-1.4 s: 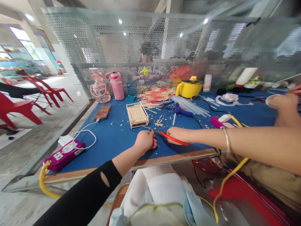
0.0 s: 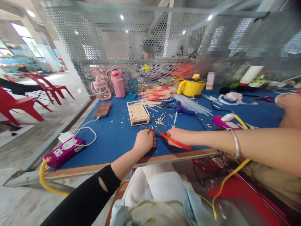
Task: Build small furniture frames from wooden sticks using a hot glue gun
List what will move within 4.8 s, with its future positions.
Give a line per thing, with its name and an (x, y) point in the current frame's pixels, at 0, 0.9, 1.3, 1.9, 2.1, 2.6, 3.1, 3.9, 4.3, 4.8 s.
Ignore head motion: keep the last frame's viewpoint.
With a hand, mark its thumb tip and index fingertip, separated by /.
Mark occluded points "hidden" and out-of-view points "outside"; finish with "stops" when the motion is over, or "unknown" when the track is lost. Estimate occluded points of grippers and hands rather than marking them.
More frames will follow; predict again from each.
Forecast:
red and yellow scissors: (173, 141) (168, 140) (171, 137) (202, 138) (190, 130) stops
wooden stick bed frame: (138, 114) (138, 114) (138, 114) (138, 114) (138, 114) (138, 114) (139, 114) (143, 111) stops
left hand: (158, 132)/(156, 132) (157, 133)/(156, 132) (159, 135)/(156, 133) (162, 132)/(156, 135) (153, 130)/(150, 135) (137, 128)/(131, 115) (137, 125)/(132, 114) (143, 123)/(138, 113) (142, 121)/(145, 111) (141, 121)/(140, 109)
right hand: (164, 144)/(166, 142) (163, 145)/(165, 143) (165, 144)/(167, 141) (191, 132)/(206, 142) (182, 128)/(199, 133) (171, 114)/(168, 116) (170, 113)/(167, 115) (162, 120)/(156, 122) (166, 117)/(161, 118) (162, 124)/(163, 126)

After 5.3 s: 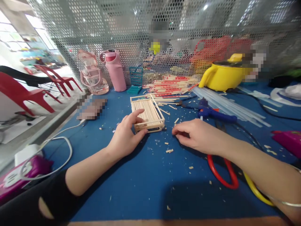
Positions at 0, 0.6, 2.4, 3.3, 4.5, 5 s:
wooden stick bed frame: (147, 114) (148, 118) (144, 122) (149, 115) (149, 116) (152, 121)
left hand: (145, 130)/(144, 112) (152, 137)/(150, 111) (200, 172)/(211, 173) (144, 132)/(145, 122) (142, 123)/(140, 119) (152, 133)/(150, 120)
right hand: (178, 136)/(176, 139) (169, 135)/(166, 136) (230, 124)/(223, 122) (175, 112)/(176, 114) (172, 116)/(169, 114) (159, 121)/(159, 120)

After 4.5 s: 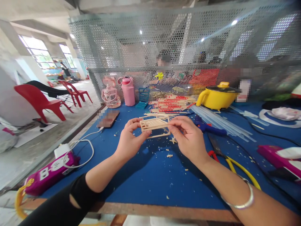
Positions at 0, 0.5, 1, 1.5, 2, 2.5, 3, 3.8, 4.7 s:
wooden stick bed frame: (155, 126) (157, 130) (156, 130) (156, 131) (152, 130) (112, 98) (144, 124) (149, 125) (149, 126)
short wooden stick piece: hidden hidden hidden hidden hidden hidden hidden (168, 155) (161, 157)
left hand: (150, 130)/(148, 128) (156, 137)/(155, 129) (157, 137)/(156, 129) (157, 141)/(155, 133) (148, 141)/(147, 136) (107, 95)/(104, 91) (140, 128)/(139, 122) (146, 138)/(146, 125) (161, 156)/(163, 154)
right hand: (170, 126)/(168, 125) (161, 129)/(162, 129) (162, 130)/(162, 128) (162, 132)/(161, 133) (168, 137)/(161, 136) (162, 137)/(160, 141) (148, 121)/(148, 116) (161, 139)/(161, 140) (170, 156)/(168, 159)

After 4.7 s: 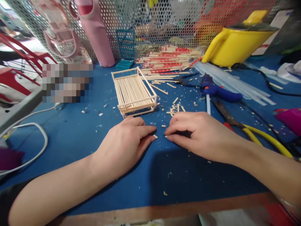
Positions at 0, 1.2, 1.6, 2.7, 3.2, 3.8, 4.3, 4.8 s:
short wooden stick piece: hidden (173, 138) (173, 139) (159, 143) stops
short wooden stick piece: (164, 126) (164, 126) (164, 126) (164, 126) (164, 126) (167, 138) (163, 140) (164, 141)
left hand: (155, 136)/(158, 132) (155, 138)/(159, 137) (155, 137)/(160, 136) (153, 137)/(158, 137) (152, 138)/(154, 138) (156, 143)/(158, 144) (157, 145)/(158, 145) (155, 136)/(157, 137)
right hand: (168, 135)/(164, 139) (170, 123)/(160, 123) (179, 137)/(178, 142) (162, 144)/(161, 148) (167, 129)/(165, 130) (169, 136)/(168, 141) (165, 140)/(165, 142) (165, 133)/(157, 135)

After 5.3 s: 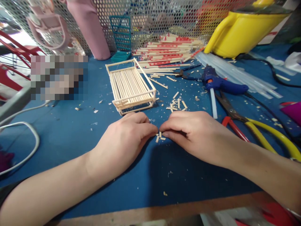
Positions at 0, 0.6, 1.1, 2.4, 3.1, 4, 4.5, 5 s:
left hand: (152, 132)/(157, 135) (153, 131)/(158, 130) (158, 141)/(159, 142) (156, 140)/(155, 139) (156, 139)/(152, 144) (152, 130)/(155, 134) (149, 127)/(156, 129) (143, 133)/(150, 124)
right hand: (166, 130)/(160, 133) (166, 131)/(159, 133) (167, 131)/(166, 138) (172, 130)/(162, 130) (171, 133)/(166, 134) (167, 129)/(165, 133) (169, 129)/(162, 129) (258, 121)/(248, 124)

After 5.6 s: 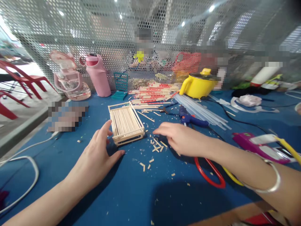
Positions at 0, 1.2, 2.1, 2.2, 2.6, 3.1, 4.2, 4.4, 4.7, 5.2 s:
short wooden stick piece: (144, 168) (144, 168) (144, 168) (144, 168) (144, 168) (144, 168) (143, 168) (144, 168) (147, 169) (141, 176)
left hand: (122, 147)/(112, 121) (140, 169)/(150, 166) (134, 161)/(140, 157) (136, 161)/(141, 158) (138, 164)/(143, 159) (136, 162)/(141, 159) (141, 164)/(148, 164) (143, 164)/(146, 167) (145, 164)/(148, 167) (146, 175)/(137, 176)
right hand: (167, 136)/(152, 136) (175, 166)/(173, 171) (151, 150)/(152, 155) (145, 154)/(146, 158) (144, 159)/(144, 163) (146, 152)/(143, 155) (153, 160)/(154, 164) (153, 155)/(154, 159) stops

